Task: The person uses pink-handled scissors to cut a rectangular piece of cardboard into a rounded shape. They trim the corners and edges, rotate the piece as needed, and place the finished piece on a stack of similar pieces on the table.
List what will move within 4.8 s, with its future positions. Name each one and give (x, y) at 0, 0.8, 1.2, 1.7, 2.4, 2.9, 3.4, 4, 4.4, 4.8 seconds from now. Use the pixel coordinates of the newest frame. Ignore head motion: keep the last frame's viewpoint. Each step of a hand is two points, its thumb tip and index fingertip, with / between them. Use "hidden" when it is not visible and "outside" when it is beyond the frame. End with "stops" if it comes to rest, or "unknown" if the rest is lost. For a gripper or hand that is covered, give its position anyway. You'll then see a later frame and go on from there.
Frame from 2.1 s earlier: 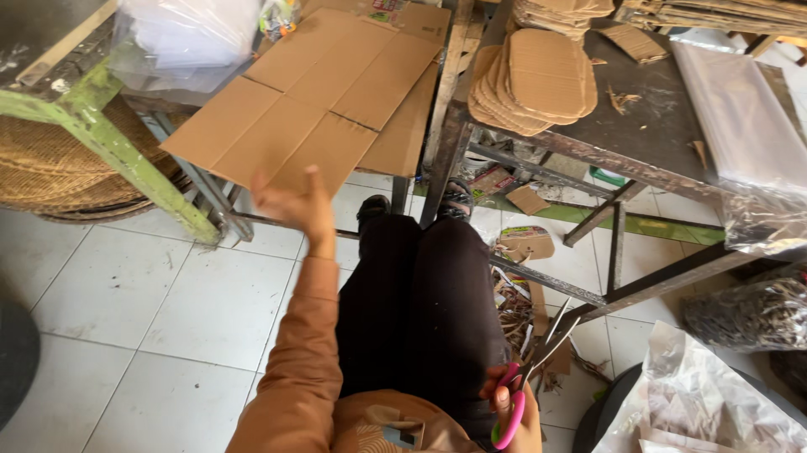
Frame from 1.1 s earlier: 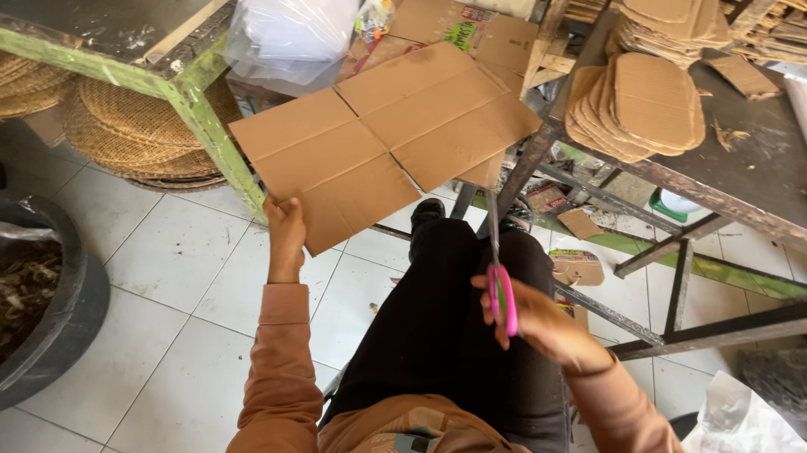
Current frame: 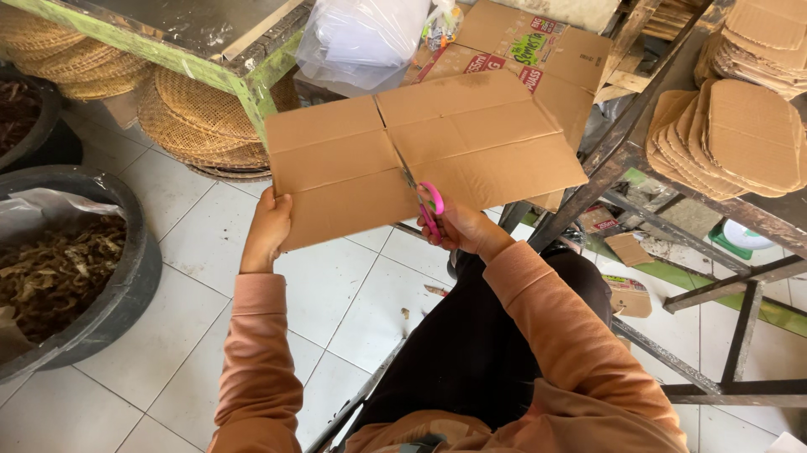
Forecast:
pink-handled scissors: (421, 196) (422, 197) (418, 204) (416, 189) (425, 144) (436, 126) (477, 155) (490, 351) (474, 404) (466, 408)
cardboard piece with rounded corners: (403, 159) (407, 166) (405, 163) (401, 162) (368, 158) (376, 138) (323, 124) (392, 197) (404, 233) (424, 257)
left hand: (287, 195)/(290, 188) (292, 204)/(294, 194) (294, 206)/(295, 192) (296, 204)/(300, 193) (318, 193)/(322, 181) (327, 176)/(329, 163) (305, 195)/(289, 179) (260, 217)/(269, 206) (301, 181)/(305, 180) (332, 201)/(334, 200)
right hand: (425, 184)/(423, 222) (418, 192)/(418, 217) (413, 195)/(413, 216) (407, 179)/(414, 207) (413, 130)/(424, 156) (421, 112)/(438, 138) (473, 160)/(458, 183) (484, 381)/(470, 361) outside/(465, 426) (474, 452)/(459, 431)

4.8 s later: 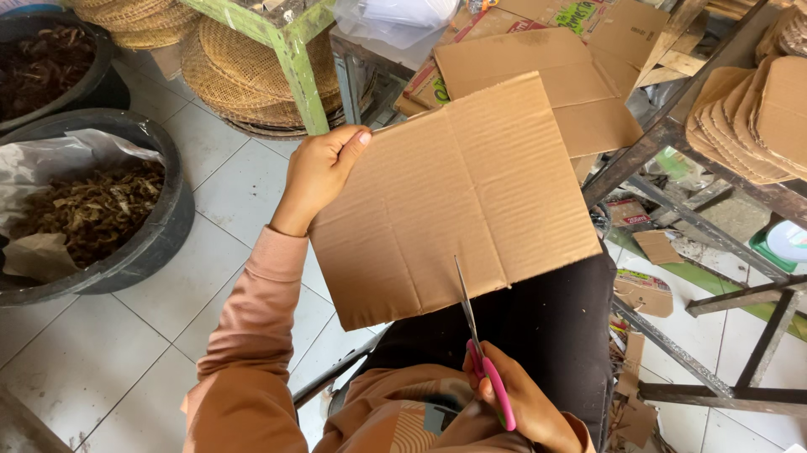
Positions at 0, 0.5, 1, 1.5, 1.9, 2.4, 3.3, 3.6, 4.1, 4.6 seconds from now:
pink-handled scissors: (478, 349) (478, 352) (478, 356) (479, 362) (478, 369) (483, 375) (491, 373) (503, 375) (498, 362) (510, 376)
cardboard piece with rounded corners: (451, 201) (448, 211) (466, 234) (468, 237) (477, 258) (473, 280) (446, 224) (454, 256) (468, 291) (521, 297)
left hand: (368, 135)/(369, 137) (370, 141)/(371, 138) (397, 163)/(399, 159) (405, 171)/(409, 166) (426, 183)/(429, 176) (433, 206)/(435, 203) (401, 161)/(399, 162) (415, 182)/(412, 183) (434, 208)/(420, 218) (440, 202)/(437, 217)
right hand: (483, 383)/(468, 372) (471, 376)/(474, 380) (476, 380)/(464, 378) (468, 377)/(469, 380) (465, 390)/(463, 387) (479, 378)/(469, 372) (498, 393)/(476, 394) (519, 393)/(493, 406) (514, 382)/(488, 393) (498, 394)/(488, 363)

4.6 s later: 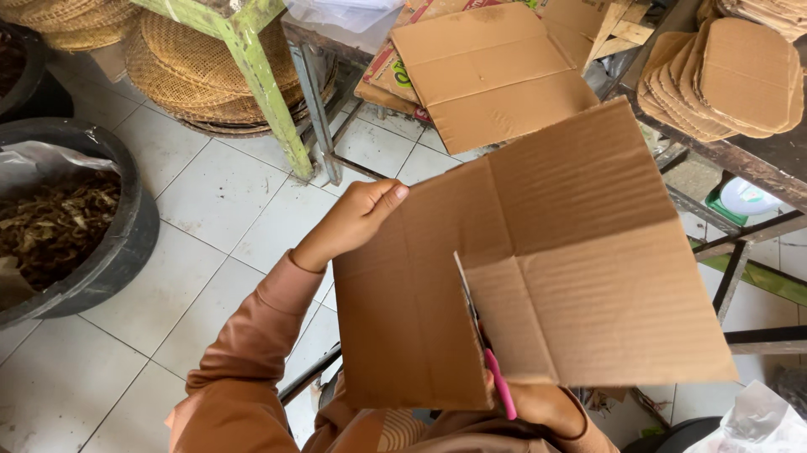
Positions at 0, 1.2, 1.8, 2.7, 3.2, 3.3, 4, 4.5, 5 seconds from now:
pink-handled scissors: (488, 355) (493, 366) (503, 364) (482, 340) (488, 336) (486, 341) (474, 349) (475, 340) (483, 322)
cardboard piece with rounded corners: (492, 277) (455, 238) (433, 242) (461, 278) (469, 288) (470, 294) (456, 305) (451, 322) (438, 327)
left hand: (404, 188)/(403, 204) (363, 168)/(360, 177) (356, 182)/(348, 192) (404, 205)/(398, 214) (419, 216)/(408, 224) (423, 220)/(409, 230) (430, 227)/(412, 236) (441, 248)/(423, 253) (448, 254)/(432, 256)
right hand: (478, 374)/(466, 345) (493, 399)/(483, 362) (522, 404)/(502, 398) (472, 353)/(472, 355) (480, 340)/(478, 347) (477, 344)/(478, 355) (456, 345)/(466, 367) (462, 335)/(469, 364) (472, 317)/(463, 336)

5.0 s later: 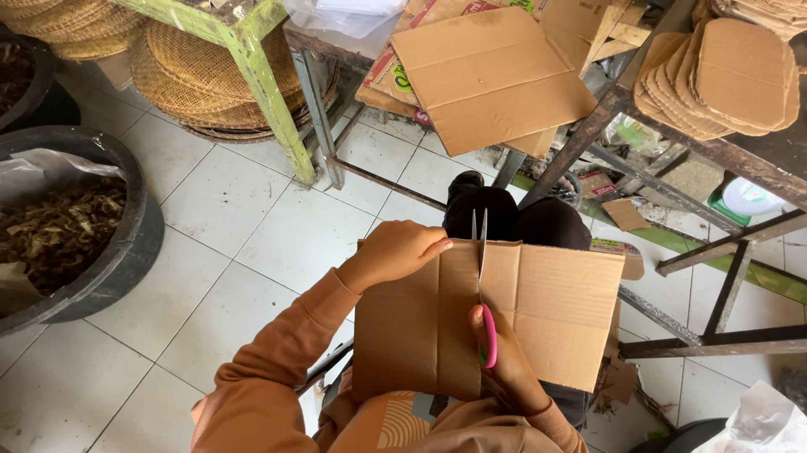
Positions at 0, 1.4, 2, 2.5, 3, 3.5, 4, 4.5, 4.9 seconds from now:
pink-handled scissors: (485, 312) (613, 343) (620, 356) (630, 376) (637, 383) (636, 382) (629, 385) (631, 392) (641, 395)
cardboard piece with rounded corners: (441, 317) (490, 198) (547, 240) (568, 264) (574, 244) (586, 227) (604, 223) (621, 248) (618, 272)
small rectangular cardboard piece: (552, 312) (560, 358) stops
left hand: (449, 245)/(433, 248) (440, 208)/(442, 196) (522, 276)/(522, 265) (544, 304)/(545, 294) (538, 285)/(545, 268) (551, 265)/(561, 241) (560, 261)/(574, 238) (568, 274)/(579, 244) (569, 290)/(586, 254)
right hand: (475, 307)/(466, 326) (588, 336)/(587, 334) (608, 380)/(586, 343) (623, 396)/(593, 375) (634, 409)/(601, 373) (632, 410)/(599, 376) (619, 405)/(598, 381) (615, 402)/(598, 380) (632, 409)/(632, 353)

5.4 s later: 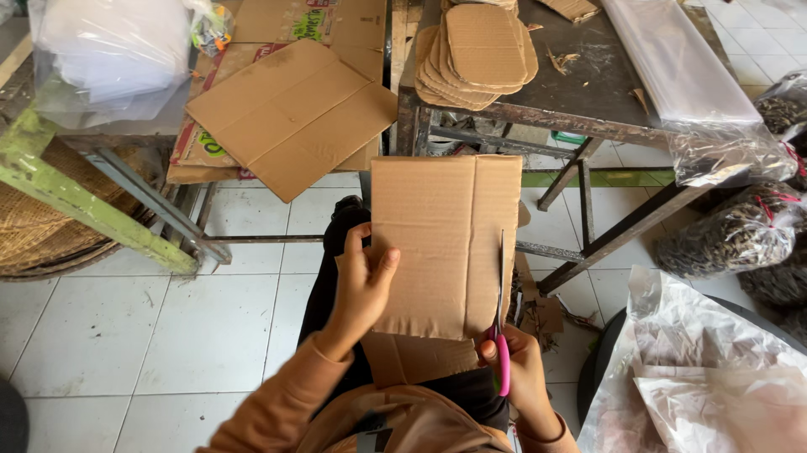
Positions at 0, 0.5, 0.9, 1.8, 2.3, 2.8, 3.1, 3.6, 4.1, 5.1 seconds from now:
pink-handled scissors: (499, 333) (498, 348) (496, 343) (523, 336) (528, 340) (538, 318) (548, 321) (561, 327) (600, 291) (524, 319)
cardboard piece with rounded corners: (441, 248) (438, 270) (437, 279) (454, 304) (459, 305) (457, 301) (462, 288) (457, 282) (466, 289) (422, 265)
left hand: (400, 251)/(384, 231) (401, 278)/(372, 250) (398, 288)/(370, 261) (416, 311)/(393, 286) (419, 308)/(397, 280) (417, 306)/(396, 272) (423, 288)/(409, 251) (424, 269)/(421, 229) (405, 241)/(441, 233) (438, 320)/(446, 308)
right hand: (486, 346)/(478, 349) (484, 345)/(486, 357) (486, 336)/(481, 351) (517, 338)/(506, 333) (521, 342)/(497, 322) (529, 340)/(515, 316) (534, 332)/(527, 330) (549, 344)/(549, 349) (564, 293)/(565, 284) (519, 345)/(496, 335)

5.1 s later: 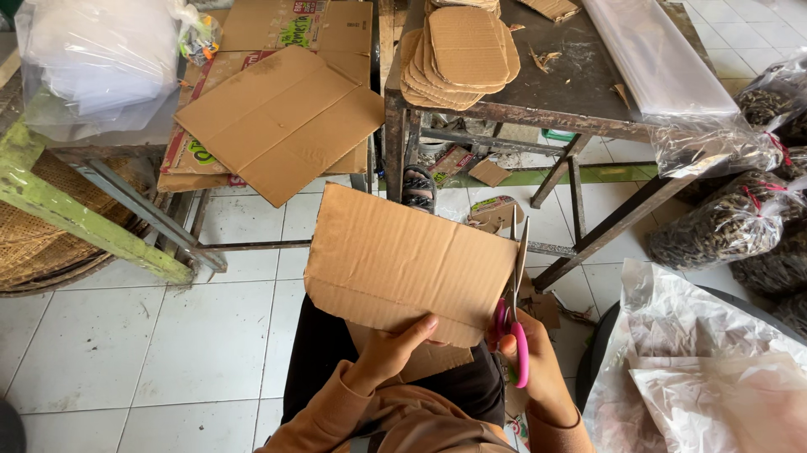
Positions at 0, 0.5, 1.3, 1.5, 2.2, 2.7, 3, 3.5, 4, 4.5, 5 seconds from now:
pink-handled scissors: (513, 315) (499, 329) (510, 323) (506, 320) (483, 331) (511, 316) (509, 319) (509, 323) (513, 317) (517, 328) (522, 331)
cardboard piece with rounded corners: (411, 266) (405, 258) (401, 251) (402, 245) (394, 202) (432, 270) (436, 279) (428, 276) (429, 276) (414, 280) (409, 287)
left hand: (429, 320)/(437, 307) (421, 309)/(427, 302) (418, 313)/(421, 295) (417, 309)/(420, 291) (358, 238)/(360, 228) (369, 266)/(369, 258) (374, 271)/(370, 260) (368, 260)/(365, 246) (382, 258)/(380, 248) (363, 249)/(363, 236) (366, 255)/(364, 240)
right hand: (508, 341)/(488, 332) (489, 354)/(476, 328) (511, 354)/(489, 341) (492, 337)/(485, 339) (465, 342)/(470, 346) (496, 340)/(485, 312) (498, 349)/(487, 324) (495, 348)/(491, 326) (490, 334)/(496, 332) (489, 356)/(505, 315) (500, 355)/(534, 346)

